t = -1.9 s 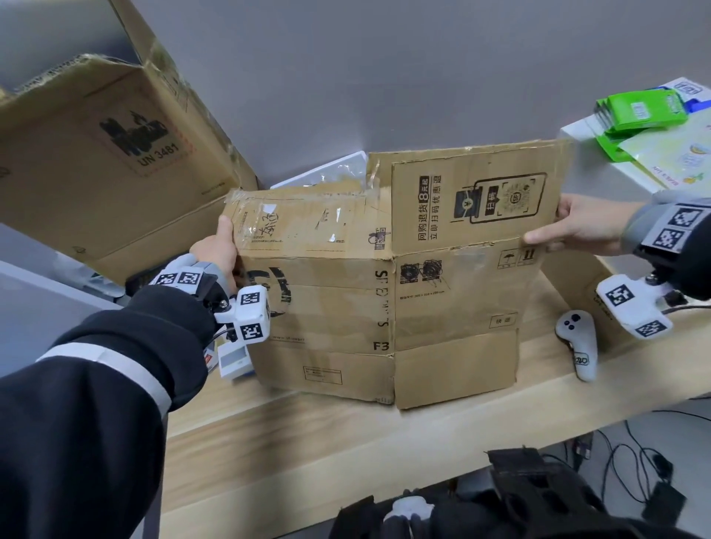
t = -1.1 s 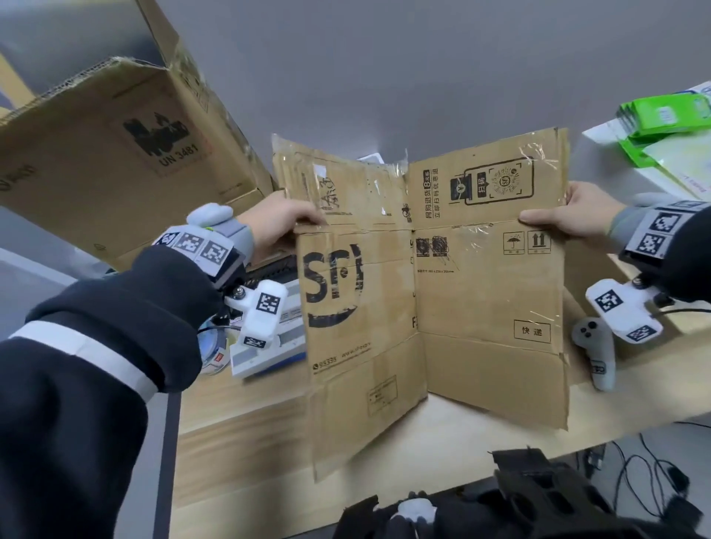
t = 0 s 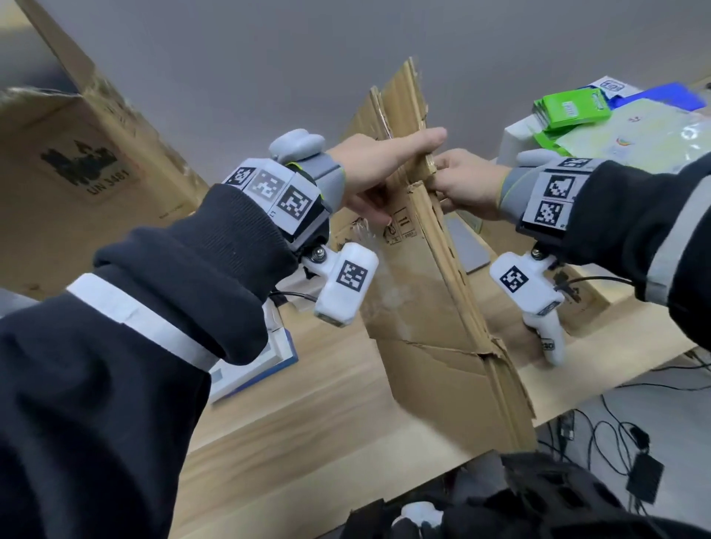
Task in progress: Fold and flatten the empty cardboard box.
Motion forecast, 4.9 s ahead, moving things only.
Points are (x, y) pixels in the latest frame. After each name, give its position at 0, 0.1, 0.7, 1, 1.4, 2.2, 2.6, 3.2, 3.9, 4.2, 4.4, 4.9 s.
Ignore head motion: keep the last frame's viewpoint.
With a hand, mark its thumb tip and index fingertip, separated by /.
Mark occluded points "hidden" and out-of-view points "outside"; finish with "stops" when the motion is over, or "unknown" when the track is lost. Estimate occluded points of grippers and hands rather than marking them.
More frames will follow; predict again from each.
brown SF cardboard box: (433, 283) (437, 283) (455, 280) (440, 288) (415, 299) (356, 321) (337, 318) (309, 325) (222, 388) (157, 454) outside outside
left hand: (450, 137)/(415, 181) (450, 131)/(415, 175) (403, 138)/(365, 199) (395, 167)/(354, 243) (354, 232)/(360, 185) (289, 299)/(282, 277) (302, 309)/(295, 287) (265, 319)/(262, 302) (146, 433)/(160, 387) (61, 533)/(70, 485) outside outside
right hand: (411, 189)/(412, 197) (409, 183)/(405, 194) (395, 151)/(379, 210) (377, 238)/(374, 242) (351, 252)/(359, 247) (374, 293)/(365, 272) (328, 295)/(317, 276) (356, 279)/(339, 268) (263, 328)/(253, 320) (192, 377)/(181, 371) (126, 464)/(110, 456) outside

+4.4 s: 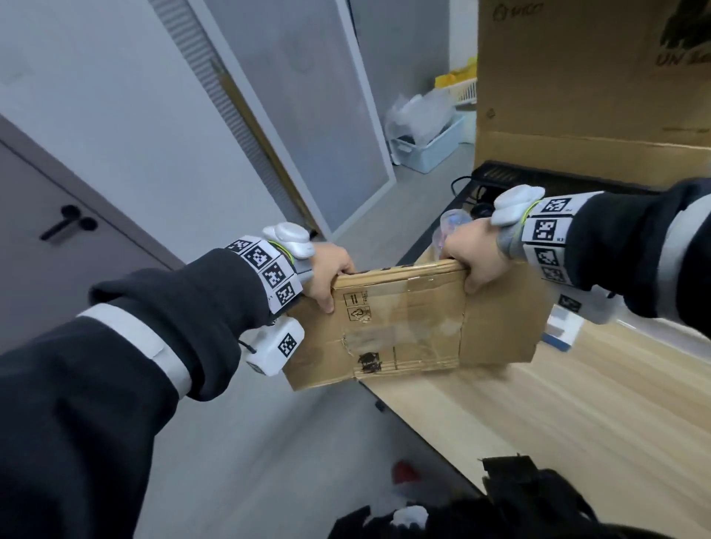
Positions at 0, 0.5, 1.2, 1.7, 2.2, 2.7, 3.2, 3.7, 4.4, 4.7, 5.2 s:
brown SF cardboard box: (407, 320) (224, 319) (33, 434) outside outside outside outside outside outside stops
left hand: (335, 312)/(347, 292) (150, 343)/(161, 317) outside outside outside outside outside outside outside outside outside
right hand: (468, 293)/(460, 277) (265, 279)/(258, 268) (61, 369)/(51, 364) outside outside outside outside outside outside outside outside

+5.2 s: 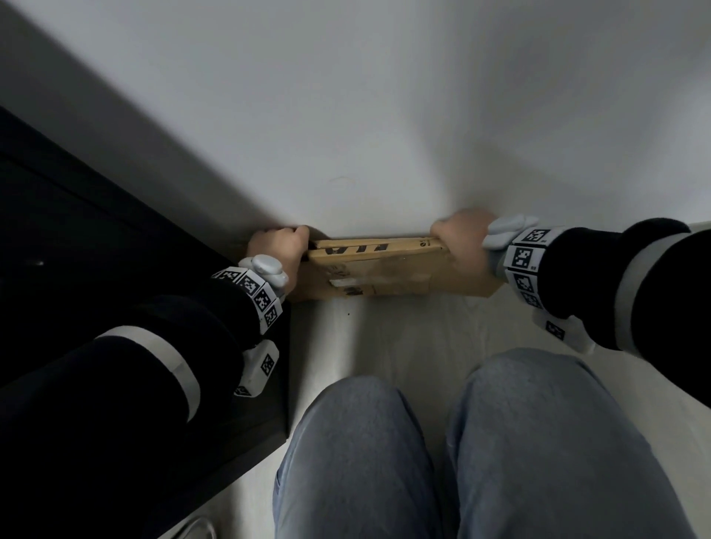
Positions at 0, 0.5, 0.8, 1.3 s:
brown SF cardboard box: (373, 267) (362, 261) (336, 270) (339, 268)
left hand: (288, 266)/(299, 247) (273, 259)/(282, 244) (262, 257)/(262, 256) (277, 275)/(262, 250)
right hand: (448, 253)/(448, 251) (441, 253)/(439, 248) (417, 257)/(408, 257) (410, 256)/(406, 244)

